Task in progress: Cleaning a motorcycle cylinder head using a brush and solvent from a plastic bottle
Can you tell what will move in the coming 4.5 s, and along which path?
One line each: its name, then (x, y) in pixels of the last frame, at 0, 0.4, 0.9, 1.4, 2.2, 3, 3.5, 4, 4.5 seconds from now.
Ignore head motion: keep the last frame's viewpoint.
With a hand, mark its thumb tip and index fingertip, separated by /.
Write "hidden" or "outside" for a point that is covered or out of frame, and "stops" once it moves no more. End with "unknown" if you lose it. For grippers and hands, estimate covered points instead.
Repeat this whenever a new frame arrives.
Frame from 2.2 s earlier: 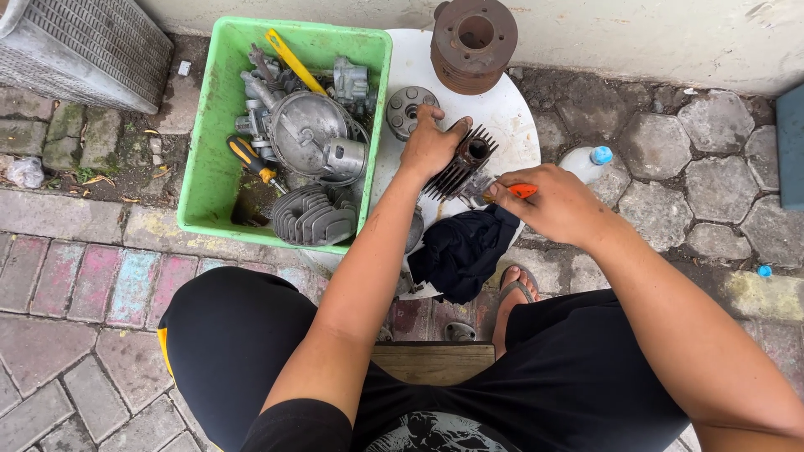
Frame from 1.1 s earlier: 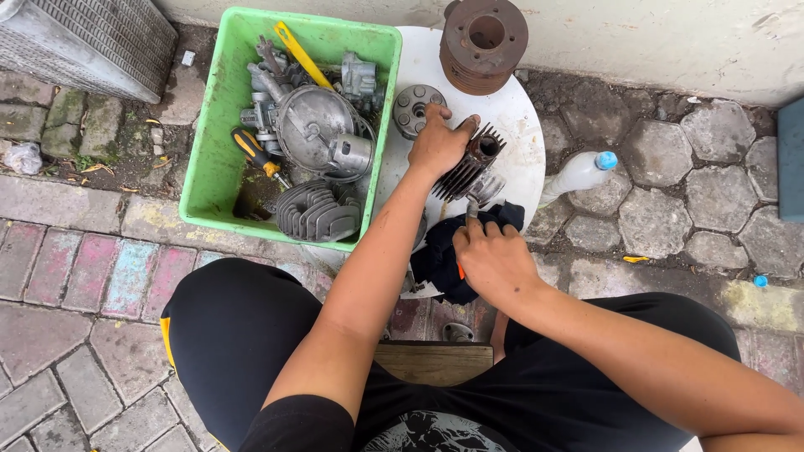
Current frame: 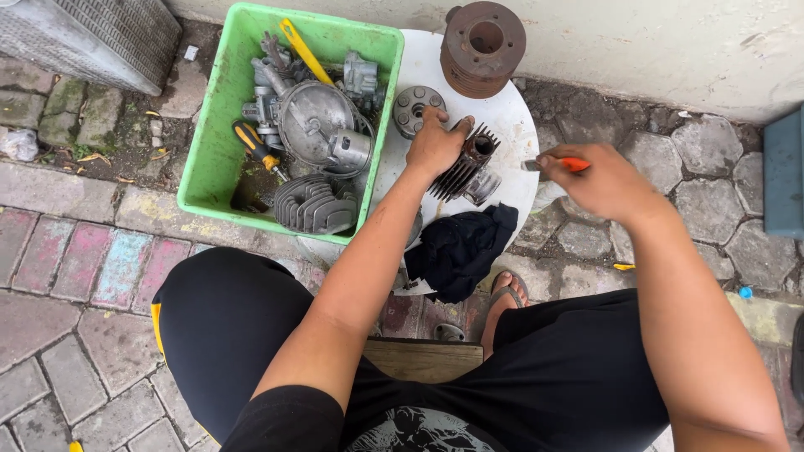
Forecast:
orange-handled brush: (558, 164) (630, 143) (604, 155) (666, 113) (615, 54) (564, 162) (475, 221) (451, 209) (451, 209)
plastic bottle with blue cap: (548, 192) (548, 192) (568, 196) (600, 165) (537, 101) stops
dark finned engine cylinder: (466, 163) (465, 177) (463, 184) (467, 174) (459, 179) (462, 171) (461, 169) stops
left hand: (472, 119)/(447, 120) (469, 137)/(445, 140) (467, 145)/(443, 145) (471, 132)/(448, 139) (460, 138)/(438, 141) (459, 132)/(436, 133) (464, 129)/(436, 124) (461, 123)/(438, 123) (459, 123)/(436, 125)
right hand: (544, 163)/(543, 171) (601, 151)/(604, 159) (583, 170)/(599, 158) (632, 125)/(650, 116) (562, 31)/(594, 30) (552, 170)/(563, 153) (484, 238)/(492, 221) (544, 114)/(606, 53) (529, 224)/(524, 175)

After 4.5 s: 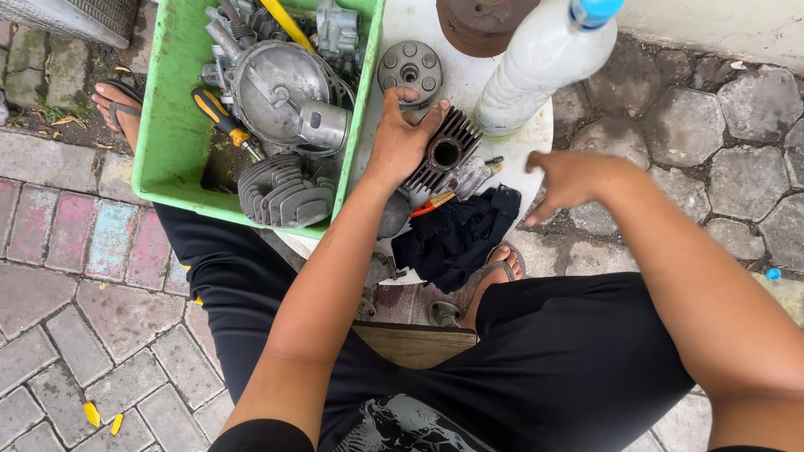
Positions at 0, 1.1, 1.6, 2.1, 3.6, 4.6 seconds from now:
plastic bottle with blue cap: (544, 63) (544, 63) (544, 63) (528, 66) (790, 42) (690, 44)
right hand: (526, 226)/(526, 161) (494, 215)/(494, 184) (567, 86)/(726, 3) (505, 73)/outside outside outside

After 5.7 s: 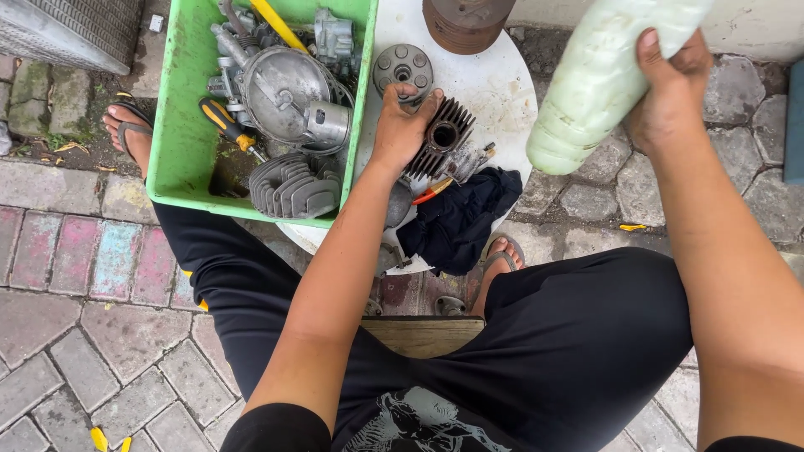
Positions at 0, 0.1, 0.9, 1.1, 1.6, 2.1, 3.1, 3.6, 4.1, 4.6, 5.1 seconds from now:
plastic bottle with blue cap: (609, 69) (629, 74) (569, 186) (563, 178) (567, 168) (562, 175) (556, 171) (569, 164) (553, 158) (564, 172) (570, 179)
right hand: (640, 35)/(647, 11) (693, 21)/(688, 7) (551, 190)/(586, 168) (544, 184)/(596, 159) (548, 175)/(602, 150) (547, 188)/(603, 156) (535, 183)/(594, 155) (543, 159)/(582, 146) (526, 147)/(568, 145) (539, 165)/(563, 161) (553, 180)/(614, 151)

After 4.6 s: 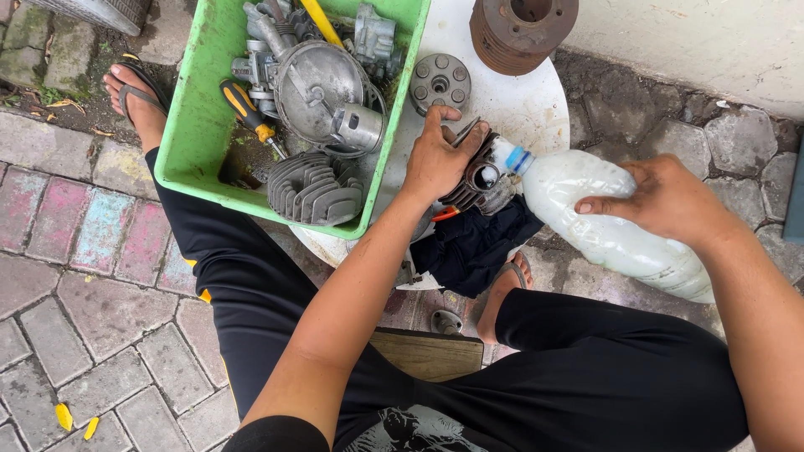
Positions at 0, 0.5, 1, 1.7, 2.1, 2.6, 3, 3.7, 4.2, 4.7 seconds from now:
plastic bottle with blue cap: (607, 220) (615, 229) (608, 212) (591, 242) (599, 235) (588, 234) (579, 243) (546, 251) (544, 258) (573, 270)
dark finned engine cylinder: (481, 176) (481, 177) (483, 176) (486, 162) (478, 164) stops
left hand: (483, 126)/(457, 122) (485, 126)/(459, 122) (487, 124)/(461, 120) (494, 110)/(470, 115) (495, 106)/(474, 113) (487, 107)/(474, 112) stops
right hand: (582, 209)/(606, 207) (596, 227)/(667, 209) (580, 210)/(638, 199) (565, 251)/(600, 208) (564, 241)/(606, 174) (538, 232)/(594, 200) (542, 243)/(610, 222) (527, 246)/(585, 253) (526, 241)/(590, 252) (549, 259)/(610, 267)

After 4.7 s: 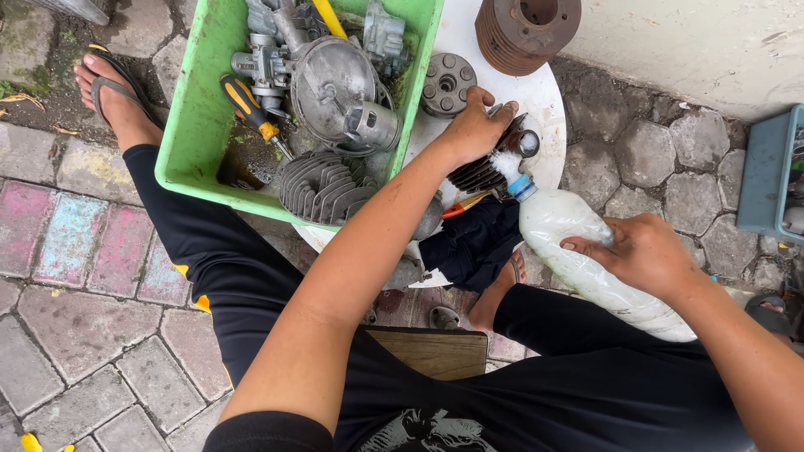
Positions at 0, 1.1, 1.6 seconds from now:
plastic bottle with blue cap: (597, 257) (639, 78) (599, 69)
right hand: (572, 249)/(630, 253) (630, 99)/(643, 76) (592, 137)/(656, 77)

